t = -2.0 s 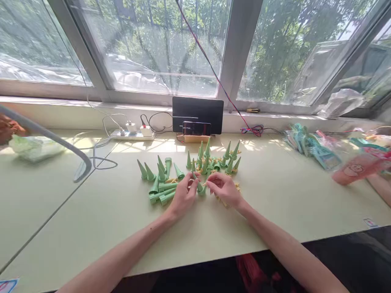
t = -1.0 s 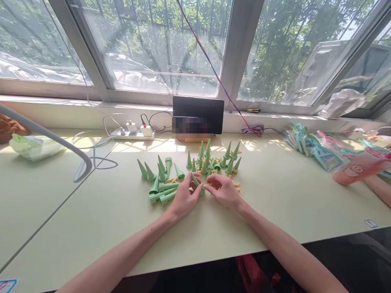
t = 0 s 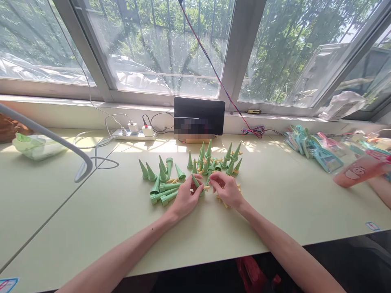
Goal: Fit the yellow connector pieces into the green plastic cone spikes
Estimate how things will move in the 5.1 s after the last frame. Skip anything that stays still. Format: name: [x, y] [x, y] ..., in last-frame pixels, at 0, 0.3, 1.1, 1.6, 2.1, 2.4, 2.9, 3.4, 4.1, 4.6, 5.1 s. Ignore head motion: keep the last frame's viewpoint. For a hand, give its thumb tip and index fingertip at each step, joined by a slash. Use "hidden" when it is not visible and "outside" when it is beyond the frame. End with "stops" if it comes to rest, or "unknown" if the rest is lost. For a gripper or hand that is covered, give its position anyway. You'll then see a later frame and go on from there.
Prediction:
left hand: [204, 185]/[203, 180] [204, 185]/[203, 180] [204, 184]/[202, 180] [205, 184]/[202, 180] [204, 186]/[203, 180] [207, 189]/[205, 180] [207, 192]/[205, 182] stops

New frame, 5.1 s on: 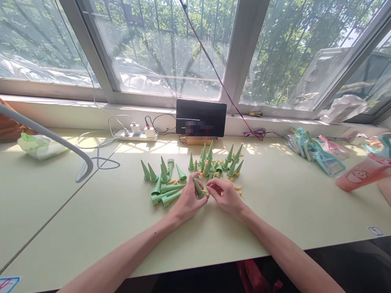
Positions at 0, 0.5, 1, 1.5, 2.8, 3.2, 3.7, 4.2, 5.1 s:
green plastic cone spike: [199, 188] [198, 187] [196, 181] [197, 181] [212, 184] [211, 185] [212, 185] [214, 185] [215, 196]
yellow connector piece: [206, 192] [206, 191] [205, 186] [207, 186] [204, 186] [203, 185] [204, 185] [205, 186] [207, 191]
left hand: [206, 195]/[202, 175] [208, 195]/[201, 177] [209, 187]/[196, 172] [209, 187]/[199, 174] [205, 182]/[201, 196] [204, 181]/[198, 196] [205, 183]/[200, 196] [206, 184]/[201, 197] [210, 192]/[202, 203]
right hand: [208, 188]/[206, 190] [209, 185]/[209, 188] [207, 191]/[206, 186] [204, 195]/[204, 182] [208, 189]/[207, 183] [206, 191]/[206, 184] [207, 191]/[206, 182] [208, 190]/[208, 181] [211, 186]/[209, 184]

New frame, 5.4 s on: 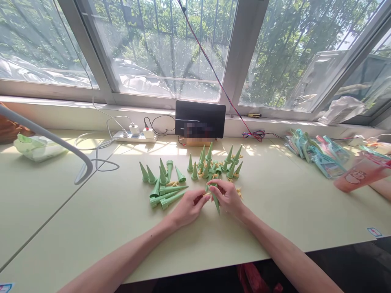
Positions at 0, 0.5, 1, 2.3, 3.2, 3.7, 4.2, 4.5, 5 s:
green plastic cone spike: [216, 199] [216, 197] [212, 189] [216, 203] [215, 192] stops
left hand: [210, 196]/[202, 206] [208, 196]/[199, 205] [207, 187]/[200, 200] [209, 196]/[200, 206] [213, 196]/[207, 213] [212, 199]/[202, 209] [209, 198]/[202, 208] [211, 196]/[204, 208] [210, 193]/[204, 207]
right hand: [210, 187]/[207, 188] [212, 183]/[207, 189] [214, 185]/[207, 175] [212, 184]/[205, 191] [216, 191]/[205, 187] [214, 187]/[204, 183] [214, 184]/[205, 178] [213, 184]/[209, 171] [212, 194]/[203, 176]

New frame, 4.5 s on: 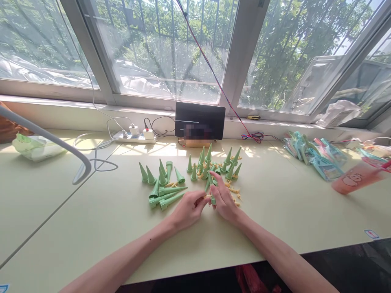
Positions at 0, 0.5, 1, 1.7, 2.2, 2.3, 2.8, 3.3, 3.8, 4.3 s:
green plastic cone spike: [213, 192] [214, 195] [215, 200] [214, 197] [214, 195] [214, 195] [214, 192] [218, 205] [218, 206] [218, 203]
right hand: [212, 185]/[208, 172] [211, 195]/[202, 177] [213, 195]/[202, 178] [213, 190]/[204, 175] [214, 186]/[202, 175] [214, 186]/[202, 175] [216, 185]/[205, 171] [217, 189]/[202, 179] [216, 187]/[198, 189] [217, 183]/[197, 190]

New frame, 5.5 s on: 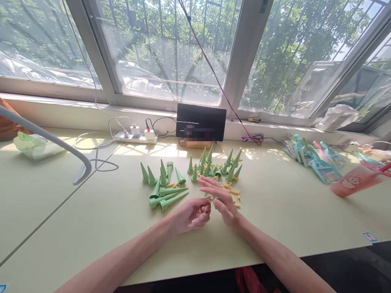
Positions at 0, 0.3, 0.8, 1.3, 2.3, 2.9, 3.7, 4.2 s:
yellow connector piece: hidden hidden hidden hidden [231, 232] [237, 245] stops
right hand: [215, 200]/[198, 191] [215, 202]/[198, 192] [214, 195]/[198, 191] [214, 190]/[198, 188] [217, 186]/[203, 178] [218, 194]/[199, 191] [217, 188]/[197, 190] [218, 186]/[197, 190]

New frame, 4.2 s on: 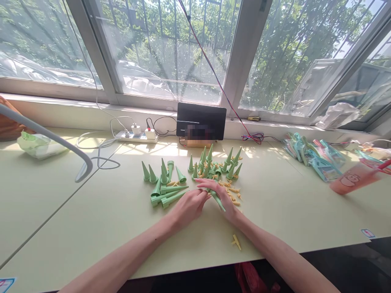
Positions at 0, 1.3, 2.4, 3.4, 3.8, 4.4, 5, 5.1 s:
green plastic cone spike: [217, 199] [204, 174] [216, 194] [207, 183] [207, 183] [206, 180] [216, 199] [215, 200]
yellow connector piece: hidden [195, 179] [209, 196] [201, 187] [203, 187] [200, 183] [210, 194] [210, 196]
left hand: [208, 197]/[204, 206] [198, 181]/[193, 192] [209, 198]/[204, 206] [203, 186]/[197, 198] [204, 186]/[200, 197] [203, 184]/[200, 196] [207, 196]/[206, 202] [208, 197]/[207, 204]
right hand: [218, 183]/[197, 188] [211, 180]/[204, 172] [219, 176]/[207, 181] [212, 175]/[208, 183] [212, 177]/[209, 186] [214, 176]/[208, 184] [209, 175]/[200, 180] [209, 175]/[199, 181]

